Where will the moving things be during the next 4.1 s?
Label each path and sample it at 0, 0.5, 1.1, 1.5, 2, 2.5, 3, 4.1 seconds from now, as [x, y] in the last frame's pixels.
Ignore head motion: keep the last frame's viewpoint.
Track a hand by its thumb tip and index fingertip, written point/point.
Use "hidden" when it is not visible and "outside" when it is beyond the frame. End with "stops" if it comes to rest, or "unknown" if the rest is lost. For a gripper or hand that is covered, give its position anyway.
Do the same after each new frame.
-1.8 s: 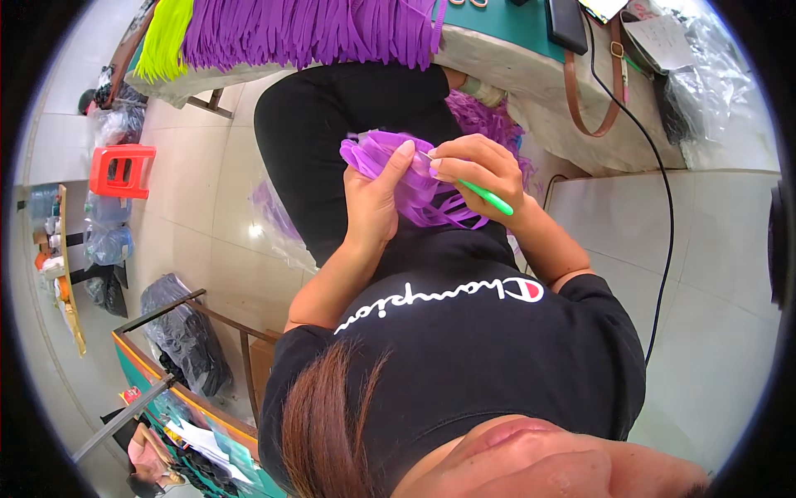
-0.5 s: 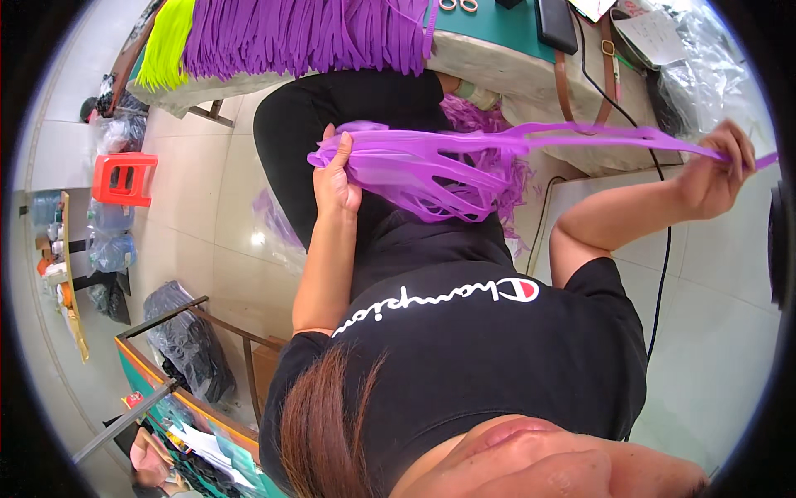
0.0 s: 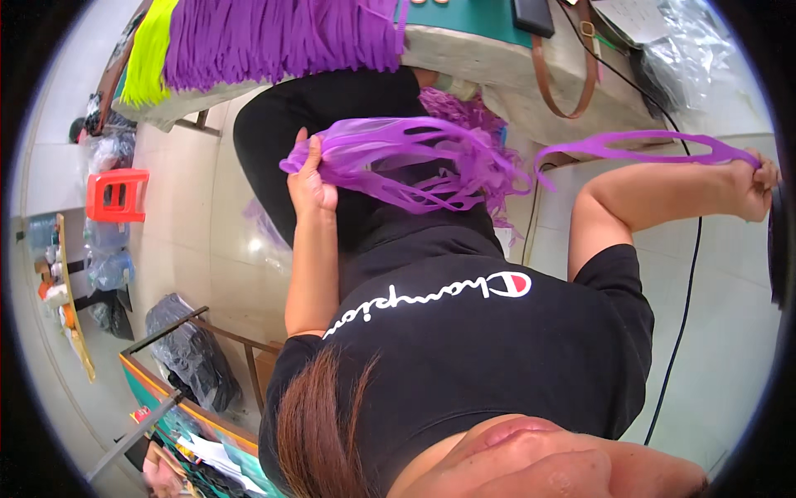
purple silicone strap bundle: [398, 159] [396, 173] [387, 171] [416, 175] [389, 174] [387, 175] [400, 173] [399, 159]
green-handled pick tool: hidden [492, 165] [473, 163] [527, 101] [478, 193] [461, 195] [453, 126] hidden
bunch of purple silicone straps: [653, 147] [609, 133] [531, 117] [462, 111] [447, 110] [432, 109] [416, 108] [633, 121]
left hand: [314, 138]/[306, 128] [390, 154]/[362, 110] [381, 152]/[353, 111] [399, 186]/[407, 164] [378, 141]/[383, 146] [379, 142]/[381, 149] [396, 148]/[388, 131] [319, 132]/[295, 114]

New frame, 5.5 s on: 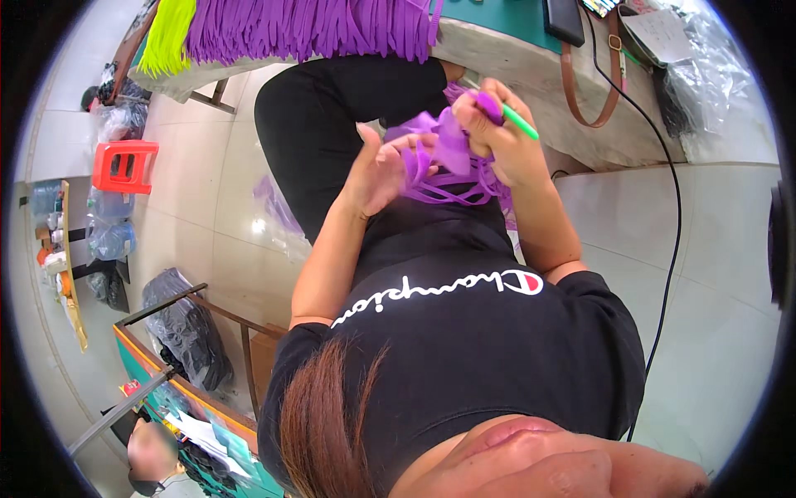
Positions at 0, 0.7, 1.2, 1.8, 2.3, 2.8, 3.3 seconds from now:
purple silicone strap bundle: [442, 156] [426, 157] [418, 160] [462, 181] [418, 156] [418, 156] [430, 160]
green-handled pick tool: [511, 116] [503, 136] [512, 150] [587, 63] [482, 201] [484, 193] [478, 141]
bunch of purple silicone straps: [488, 107] [476, 152] [497, 139] [538, 105] [476, 205] [467, 167] [458, 131]
left hand: [382, 125]/[433, 134] [432, 148]/[439, 133] [422, 145]/[426, 140] [441, 220]/[450, 211] [417, 135]/[424, 142] [419, 137]/[424, 144] [434, 151]/[434, 126]
right hand: [460, 112]/[486, 114] [453, 121]/[486, 129] [502, 116]/[486, 160] [555, 32]/[548, 65] [435, 203]/[459, 189] [437, 189]/[441, 181] [449, 120]/[448, 125]

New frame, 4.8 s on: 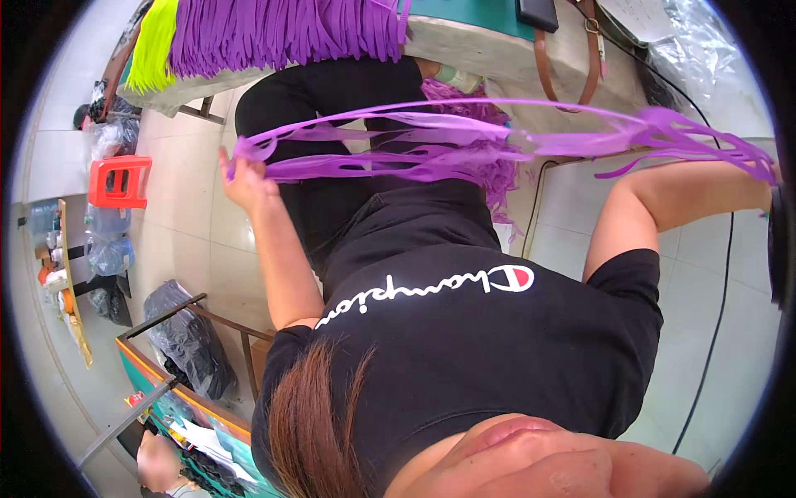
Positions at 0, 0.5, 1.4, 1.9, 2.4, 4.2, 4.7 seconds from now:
purple silicone strap bundle: [404, 147] [386, 162] [347, 175] [345, 188] [331, 136] [384, 146] [393, 162]
green-handled pick tool: hidden hidden hidden hidden hidden [447, 106] [437, 119]
left hand: [250, 148]/[226, 145] [225, 179]/[225, 172] [418, 181]/[388, 122] [390, 241]/[409, 231] [343, 148]/[365, 146] [372, 131]/[386, 126] [394, 154]/[400, 147]

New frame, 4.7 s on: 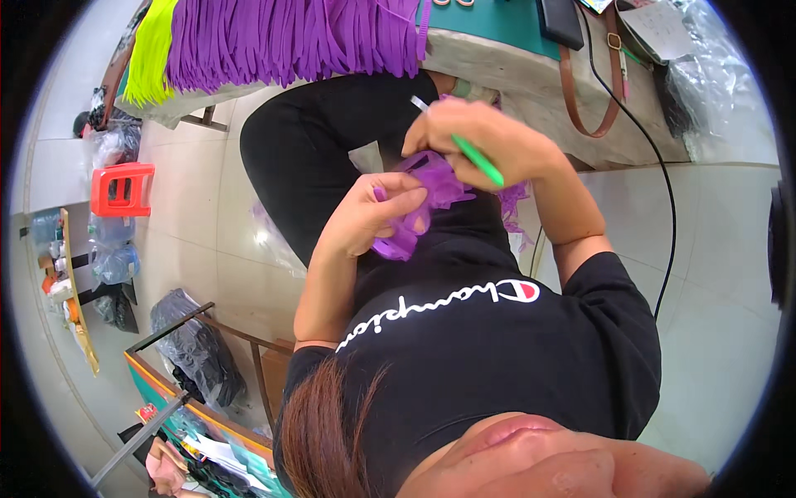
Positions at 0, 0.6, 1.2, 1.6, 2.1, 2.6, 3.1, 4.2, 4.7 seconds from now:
purple silicone strap bundle: [420, 199] [412, 193] [411, 186] [414, 187] [412, 186] [417, 186] [420, 188] [400, 198] [359, 207]
green-handled pick tool: [470, 153] [486, 172] [500, 190] [493, 189] [490, 190] [494, 188] [554, 81] [463, 39] [554, 98]
small pale pink scissors: [453, 1] [463, 91] [466, 202] [458, 201] [453, 201] [458, 195] [552, 95] [473, 10] [473, 10]
purple silicone strap: hidden hidden hidden hidden hidden hidden [482, 129] [410, 116] [517, 76]
left hand: [423, 192]/[425, 181] [398, 177]/[402, 169] [397, 173]/[408, 153] [404, 177]/[407, 154] [406, 178]/[406, 154] [410, 181]/[408, 153] [399, 185]/[393, 152] [384, 186]/[360, 132] [269, 181]/[280, 143]
right hand: [456, 151]/[451, 141] [465, 2]/[474, 1] [481, 234]/[465, 228] [468, 232]/[453, 227] [461, 235]/[446, 224] [459, 220]/[448, 214] [511, 110]/[520, 95] [468, 59]/[443, 59] [512, 115]/[488, 86]

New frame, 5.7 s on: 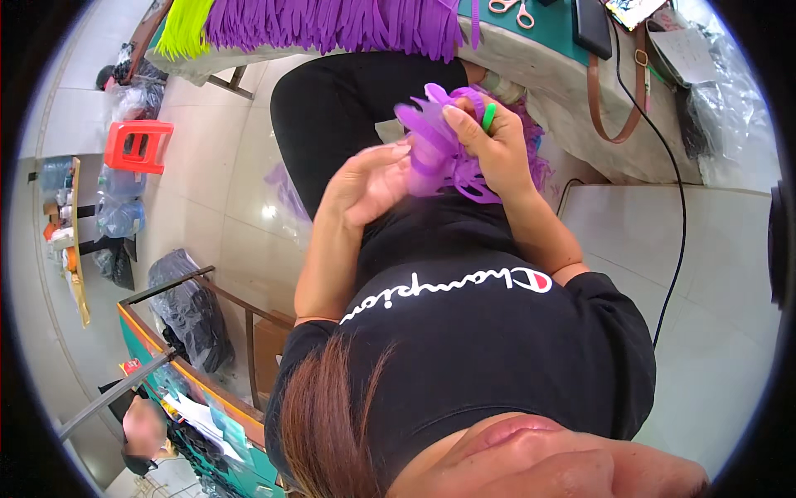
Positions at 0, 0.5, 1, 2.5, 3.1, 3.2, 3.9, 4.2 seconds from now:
purple silicone strap bundle: [442, 143] [418, 142] [410, 153] [432, 133] [430, 136] [429, 137] [442, 135] [418, 135]
green-handled pick tool: [489, 117] [474, 94] hidden [514, 97] [488, 167] [485, 171] [531, 111] [636, 130]
purple silicone strap: [466, 100] [434, 77] outside hidden hidden hidden hidden hidden
purple silicone strap: hidden hidden hidden [425, 109] [431, 111] [430, 112] [441, 108] [520, 127]
left hand: [402, 147]/[422, 126] [395, 122]/[409, 121] [379, 166]/[401, 149] [423, 109]/[435, 108] [420, 106]/[426, 110] [419, 106]/[424, 110] [435, 126]/[400, 80] [323, 121]/[288, 87]
right hand: [453, 112]/[450, 116] [446, 96]/[435, 105] unknown

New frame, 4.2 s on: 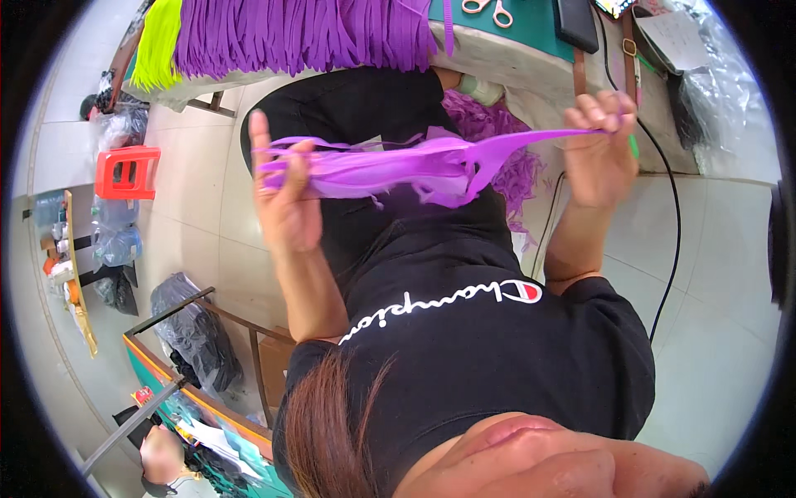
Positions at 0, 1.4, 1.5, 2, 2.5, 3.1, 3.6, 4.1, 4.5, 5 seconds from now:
purple silicone strap bundle: [392, 172] [376, 158] [389, 151] [407, 150] [422, 146] [418, 154] [415, 154] [477, 206] [424, 145] [416, 146]
green-handled pick tool: [632, 143] outside outside [487, 143] [524, 143] [522, 144] [526, 145] [582, 42] [519, 195] [494, 199]
left hand: [294, 159]/[257, 121] [354, 175]/[356, 140] [353, 157]/[356, 130] [414, 154]/[386, 89] [433, 143]/[436, 129] [438, 154]/[434, 133] [434, 154]/[431, 133] [462, 269]/[478, 251] [434, 150]/[434, 128] [429, 149]/[425, 131]
right hand: [635, 122]/[627, 113] outside outside [438, 134]/[471, 137] [487, 125]/[485, 110] [487, 143]/[472, 142] [489, 142]/[474, 141] [555, 41]/[541, 43] [468, 169]/[472, 159] [455, 171]/[456, 162]

